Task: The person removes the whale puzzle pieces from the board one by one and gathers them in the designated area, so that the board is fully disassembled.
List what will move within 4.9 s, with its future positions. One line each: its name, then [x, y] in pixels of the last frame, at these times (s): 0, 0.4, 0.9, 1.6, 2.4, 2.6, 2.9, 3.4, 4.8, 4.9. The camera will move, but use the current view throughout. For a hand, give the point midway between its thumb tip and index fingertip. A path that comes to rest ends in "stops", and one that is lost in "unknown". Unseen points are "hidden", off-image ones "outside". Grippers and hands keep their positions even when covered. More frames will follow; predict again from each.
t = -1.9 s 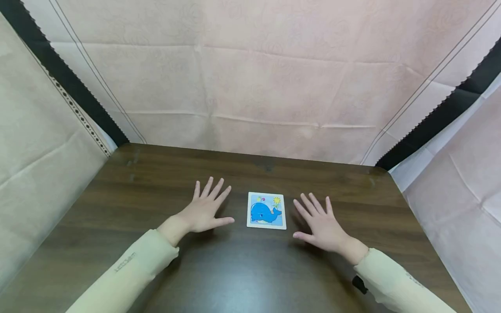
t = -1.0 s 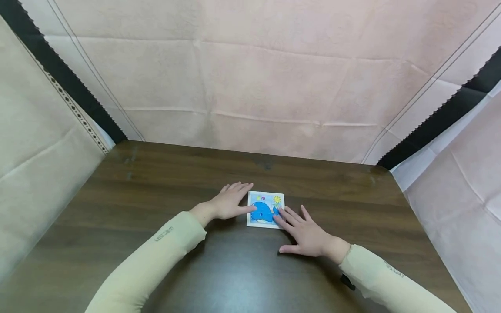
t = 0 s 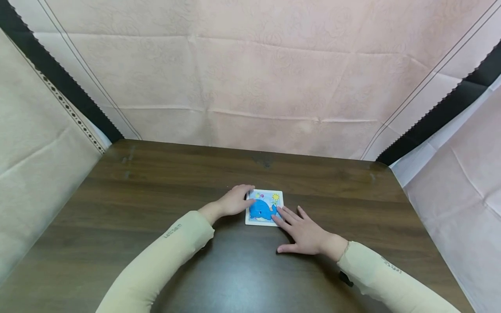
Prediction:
light blue corner puzzle piece: [254, 197] [255, 197] [255, 197] [255, 197] [242, 184] [235, 182] [226, 182] [210, 183] [202, 192] [202, 192]
left hand: [254, 194] [254, 192] [253, 191] [254, 191] [238, 177] [231, 176] [222, 176] [206, 178] [225, 181] [232, 182]

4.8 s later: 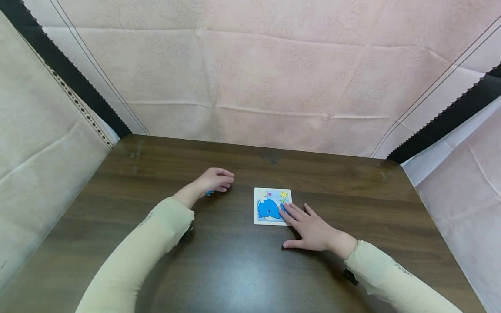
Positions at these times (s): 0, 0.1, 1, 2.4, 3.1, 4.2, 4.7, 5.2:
puzzle piece with pink spout pattern: [272, 196] [272, 196] [272, 196] [273, 194] [274, 193] [243, 184] [231, 186] [228, 188]
left hand: [231, 178] [239, 179] [265, 189] [269, 191] [270, 190] [237, 181] [225, 183] [223, 184]

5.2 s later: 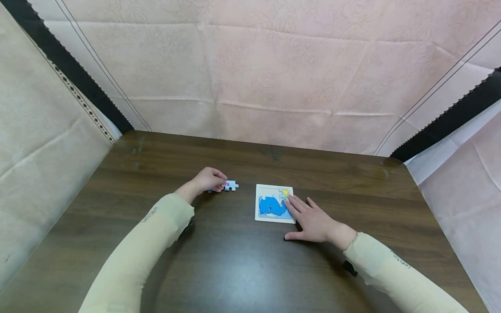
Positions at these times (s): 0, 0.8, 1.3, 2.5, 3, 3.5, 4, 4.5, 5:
puzzle piece with yellow sun: [285, 193] [285, 193] [285, 193] [285, 193] [285, 193] [281, 186] [266, 182] [254, 180] [248, 183]
left hand: [225, 181] [235, 177] [262, 182] [280, 184] [283, 187] [278, 182] [263, 176] [251, 175] [245, 177]

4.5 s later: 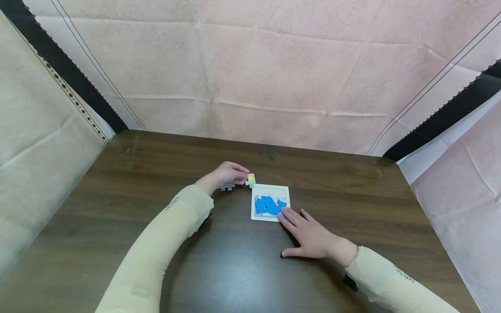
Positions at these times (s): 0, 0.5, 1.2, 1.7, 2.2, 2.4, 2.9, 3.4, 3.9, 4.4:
left hand: [246, 175] [241, 177] [241, 176] [252, 188] [256, 190] [257, 191] [260, 193] stops

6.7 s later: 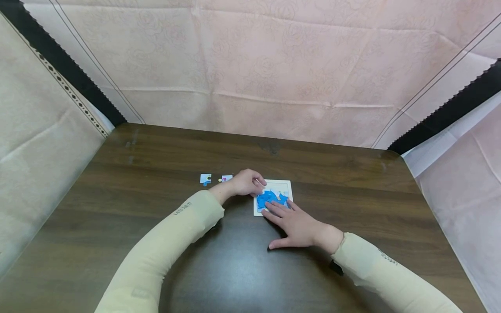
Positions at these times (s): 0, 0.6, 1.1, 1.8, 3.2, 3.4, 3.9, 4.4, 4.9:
blue whale head puzzle piece: [261, 197] [262, 196] [262, 196] [255, 181] [213, 185] [208, 188] [204, 192] stops
left hand: [263, 190] [262, 193] [260, 193] [252, 179] [208, 181] [204, 185] [201, 188] [203, 185] [233, 181]

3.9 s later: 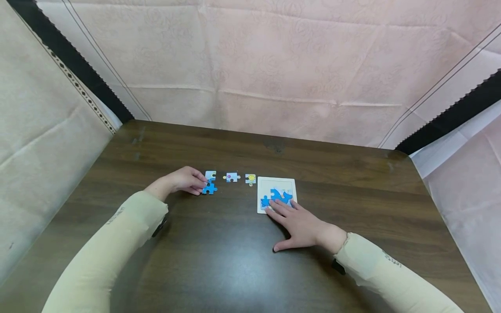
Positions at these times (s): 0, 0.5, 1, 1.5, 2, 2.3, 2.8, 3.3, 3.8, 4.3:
left hand: [205, 185] [207, 182] [237, 178] [260, 181] [268, 184] [271, 187] [274, 188] stops
right hand: [267, 228] [267, 228] [276, 226] [282, 229] [282, 227] unknown

